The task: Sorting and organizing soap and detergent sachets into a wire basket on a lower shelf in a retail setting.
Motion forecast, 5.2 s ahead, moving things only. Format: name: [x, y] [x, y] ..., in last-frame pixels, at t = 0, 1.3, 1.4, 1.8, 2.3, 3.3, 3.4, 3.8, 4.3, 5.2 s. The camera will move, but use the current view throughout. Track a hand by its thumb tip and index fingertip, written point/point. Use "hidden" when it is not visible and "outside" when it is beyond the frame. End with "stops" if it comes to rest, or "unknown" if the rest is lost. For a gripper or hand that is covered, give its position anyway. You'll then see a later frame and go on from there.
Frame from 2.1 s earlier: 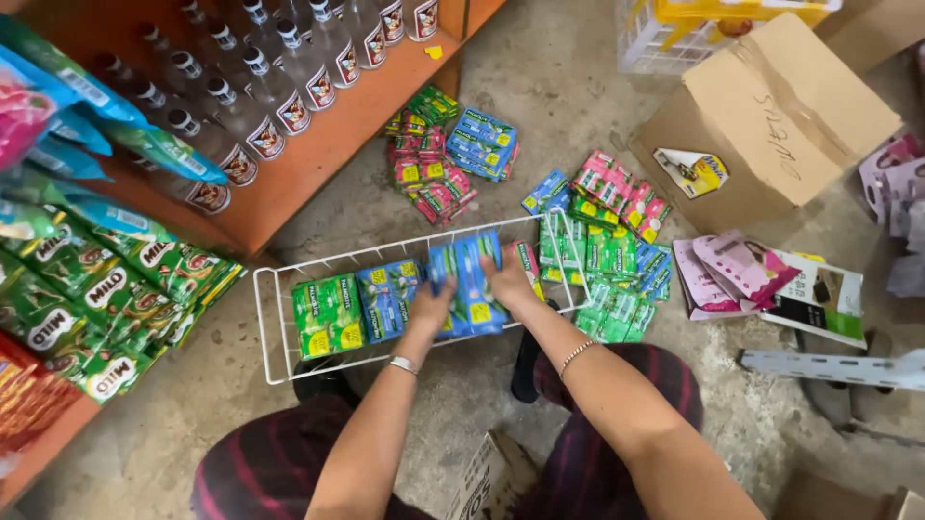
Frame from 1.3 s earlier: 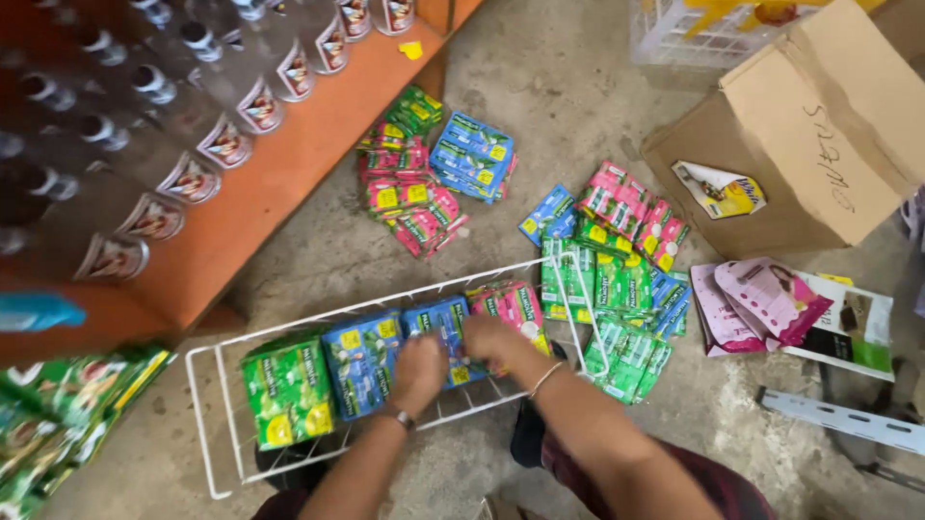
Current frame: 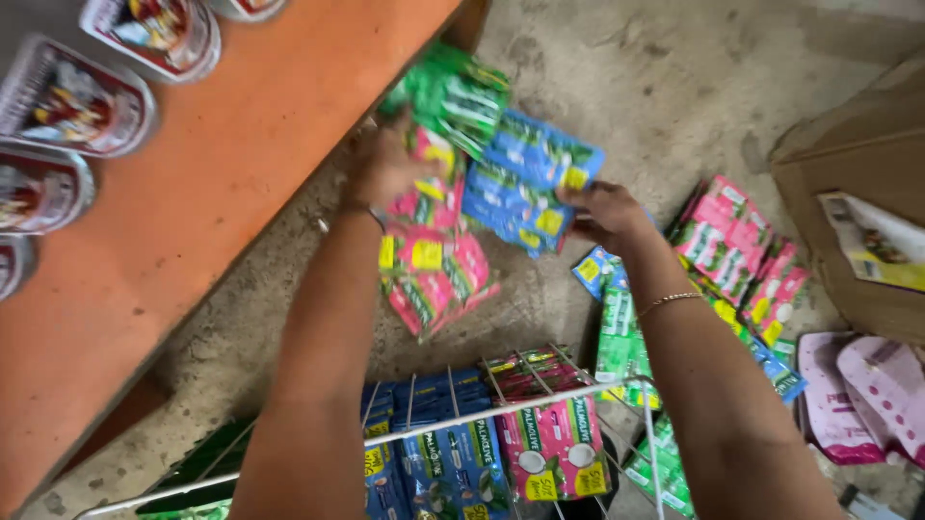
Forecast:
long strip of blue Palmolive sachets: [529, 183] hidden hidden hidden outside hidden outside outside outside outside

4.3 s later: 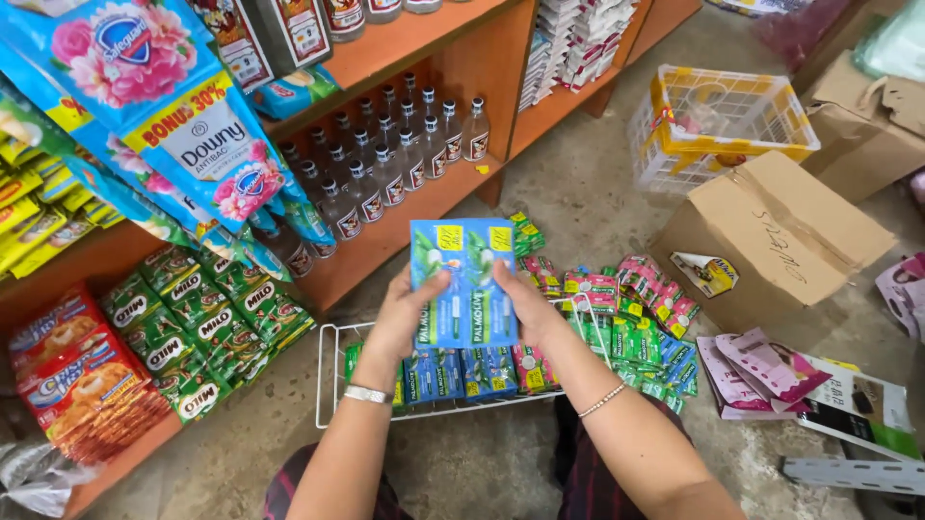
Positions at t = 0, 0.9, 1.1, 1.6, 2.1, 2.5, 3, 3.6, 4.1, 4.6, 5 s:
long strip of blue Palmolive sachets: [462, 283] [461, 304] [466, 306] [445, 278] [442, 246] [437, 245] [427, 274] [457, 312] [460, 314] [442, 302] [455, 275]
left hand: [448, 276]/[447, 258] [435, 250]/[426, 267] [447, 256]/[433, 272] [437, 255]/[420, 254] [430, 252]/[417, 254] [426, 249]/[405, 259] [402, 248]/[397, 253] [444, 266]/[412, 254] [437, 256]/[412, 272] [429, 249]/[411, 259] [445, 273]/[440, 259]
right hand: [496, 262]/[472, 265] [471, 270]/[470, 261] [475, 262]/[477, 260] [456, 284]/[460, 262] [458, 288]/[456, 268] [454, 284]/[454, 270] [443, 289]/[448, 265] [450, 295]/[457, 273] [452, 283]/[457, 278] [457, 285]/[456, 268] [474, 256]/[470, 243]

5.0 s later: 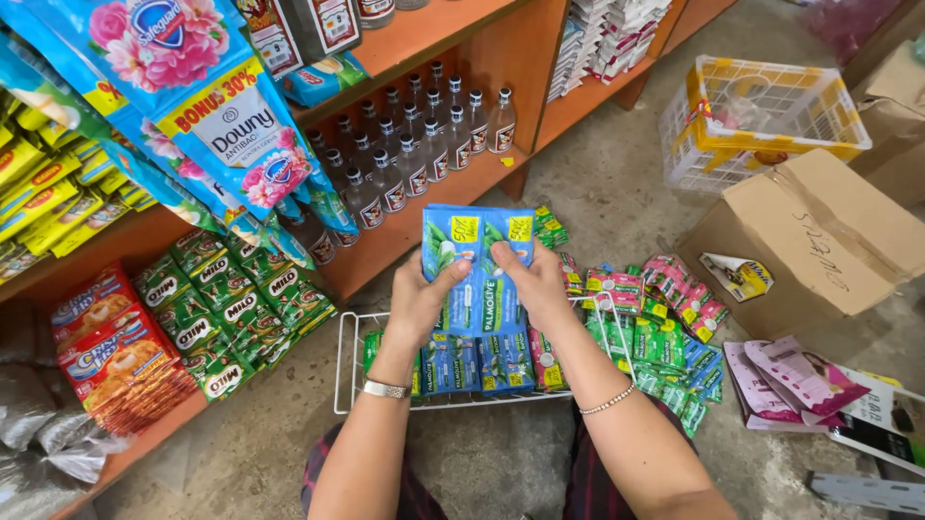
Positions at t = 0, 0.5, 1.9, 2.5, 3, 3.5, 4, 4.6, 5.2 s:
long strip of blue Palmolive sachets: [477, 269] [470, 236] [471, 286] [478, 307] [471, 316] [486, 314] [478, 294] [488, 290] [479, 261]
left hand: [468, 266]/[462, 252] [470, 278]/[457, 250] [456, 259]/[434, 245] [475, 273]/[450, 266] [454, 260]/[428, 255] [470, 274]/[454, 261] [463, 268]/[461, 261] [484, 288]/[478, 272] [484, 278]/[463, 261]
right hand: [497, 250]/[493, 237] [491, 264]/[494, 244] [489, 268]/[488, 246] [495, 266]/[495, 256] [486, 284]/[484, 271] [497, 272]/[502, 271] [497, 271]/[495, 253] [512, 260]/[510, 250] [497, 271]/[500, 246]

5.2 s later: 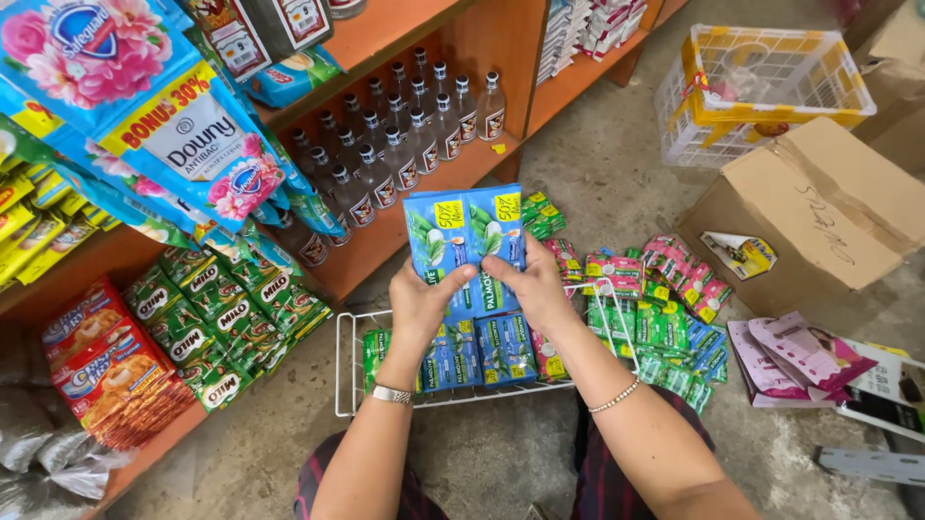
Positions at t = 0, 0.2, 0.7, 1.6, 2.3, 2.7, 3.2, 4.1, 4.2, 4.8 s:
long strip of blue Palmolive sachets: [467, 251] [438, 225] [475, 255] [465, 269] [492, 342] [485, 336] [486, 340] [477, 345] stops
strip of light green sachets: [675, 380] [675, 380] [675, 380] [675, 380] [675, 380] [675, 380] [675, 380] [653, 378] [672, 344] [686, 216]
left hand: [473, 269]/[451, 252] [457, 250]/[436, 235] [405, 243]/[406, 230] [472, 269]/[453, 257] [478, 341]/[466, 337] [473, 352]/[458, 332] [477, 367]/[489, 348] [647, 405]/[646, 345] [649, 393]/[644, 323] [622, 316]/[600, 207]
right hand: [486, 261]/[489, 234] [505, 257]/[506, 227] [525, 226]/[527, 208] [542, 239]/[536, 219] [503, 324]/[522, 317] [503, 341]/[516, 326] [501, 339]/[511, 323] [649, 365]/[651, 365] [682, 341]/[682, 337] [758, 185]/[710, 149]

